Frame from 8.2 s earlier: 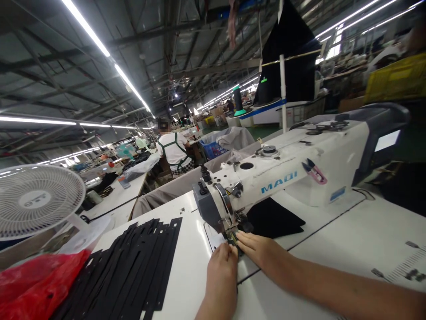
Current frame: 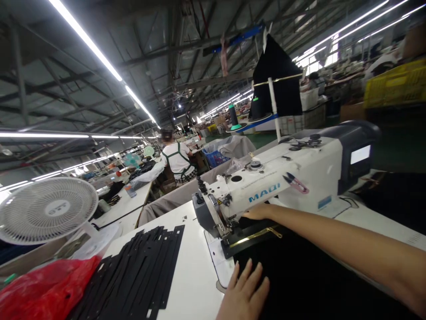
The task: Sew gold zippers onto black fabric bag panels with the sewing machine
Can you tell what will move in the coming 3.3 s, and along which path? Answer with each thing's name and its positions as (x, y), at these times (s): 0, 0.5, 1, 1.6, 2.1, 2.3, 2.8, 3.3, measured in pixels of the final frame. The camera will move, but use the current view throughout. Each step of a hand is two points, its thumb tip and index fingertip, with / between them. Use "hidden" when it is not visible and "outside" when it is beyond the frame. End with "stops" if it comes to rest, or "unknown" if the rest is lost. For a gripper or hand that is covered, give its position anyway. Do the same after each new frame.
black fabric panel with gold zipper and trim: (300, 276) (280, 268) (287, 276) (282, 274) (276, 270) (276, 263) (277, 261) (291, 264)
left hand: (266, 311)/(266, 281) (224, 258)/(230, 251) (226, 257)/(235, 252) (227, 252)/(233, 254) (225, 251)/(233, 254) (225, 251)/(232, 251) (225, 254)/(232, 255) (246, 301)/(245, 297)
right hand: (242, 214)/(236, 208) (246, 253)/(234, 251) (243, 253)/(230, 253) (239, 248)/(227, 249) (237, 247)/(225, 248) (238, 245)/(228, 248) (236, 247)/(225, 247) (274, 309)/(258, 278)

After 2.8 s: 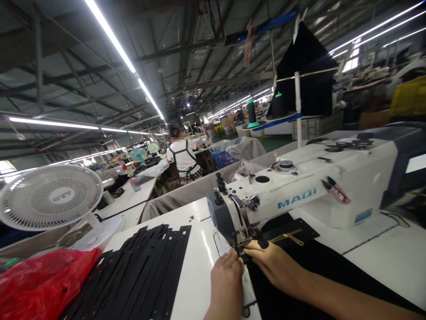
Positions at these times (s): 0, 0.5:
black fabric panel with gold zipper and trim: (306, 280) (329, 287)
left hand: (238, 263)/(247, 265) outside
right hand: (254, 256)/(239, 255) outside/(284, 299)

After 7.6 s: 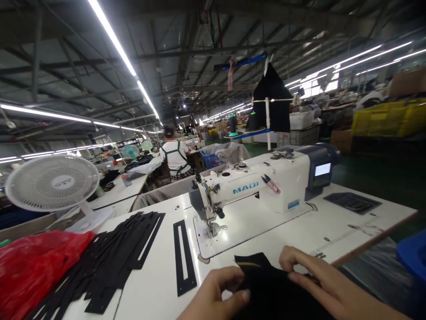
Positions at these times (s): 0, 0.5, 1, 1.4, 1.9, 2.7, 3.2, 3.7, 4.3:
black fabric panel with gold zipper: (276, 293) (278, 299) (293, 286) (325, 298) (363, 249) (281, 247) (276, 246) (269, 243) (275, 251)
left hand: (248, 298)/(241, 271) (257, 312)/(269, 293) (240, 261)/(237, 257) (263, 246)/(262, 249) (259, 199)/(266, 200) (262, 275)/(241, 232) (253, 283)/(234, 229) (236, 266)/(227, 236) (245, 288)/(229, 230)

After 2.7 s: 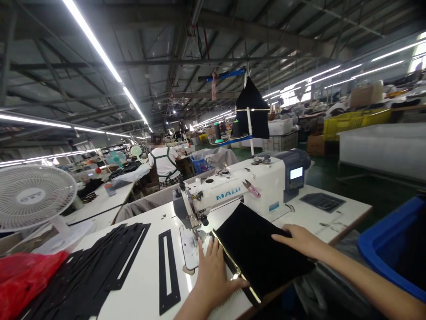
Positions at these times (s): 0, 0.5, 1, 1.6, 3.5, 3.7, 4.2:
black fabric panel with gold zipper: (260, 251) (256, 250) (251, 247) (254, 255) (250, 263) stops
black slotted trim strip: (168, 269) (168, 269) (168, 269) (168, 269) (183, 287) (194, 295) (216, 280)
left hand: (244, 280)/(225, 238) (236, 290)/(219, 236) (222, 273)/(214, 243) (229, 296)/(214, 236) (173, 294)/(187, 274) (172, 278)/(186, 262) (200, 265)/(212, 252)
right hand: (273, 231)/(281, 234) (285, 249)/(290, 251) (247, 212)/(250, 215) (230, 247)/(229, 227) (216, 254)/(210, 241) (216, 261)/(209, 246) (215, 267)/(206, 250)

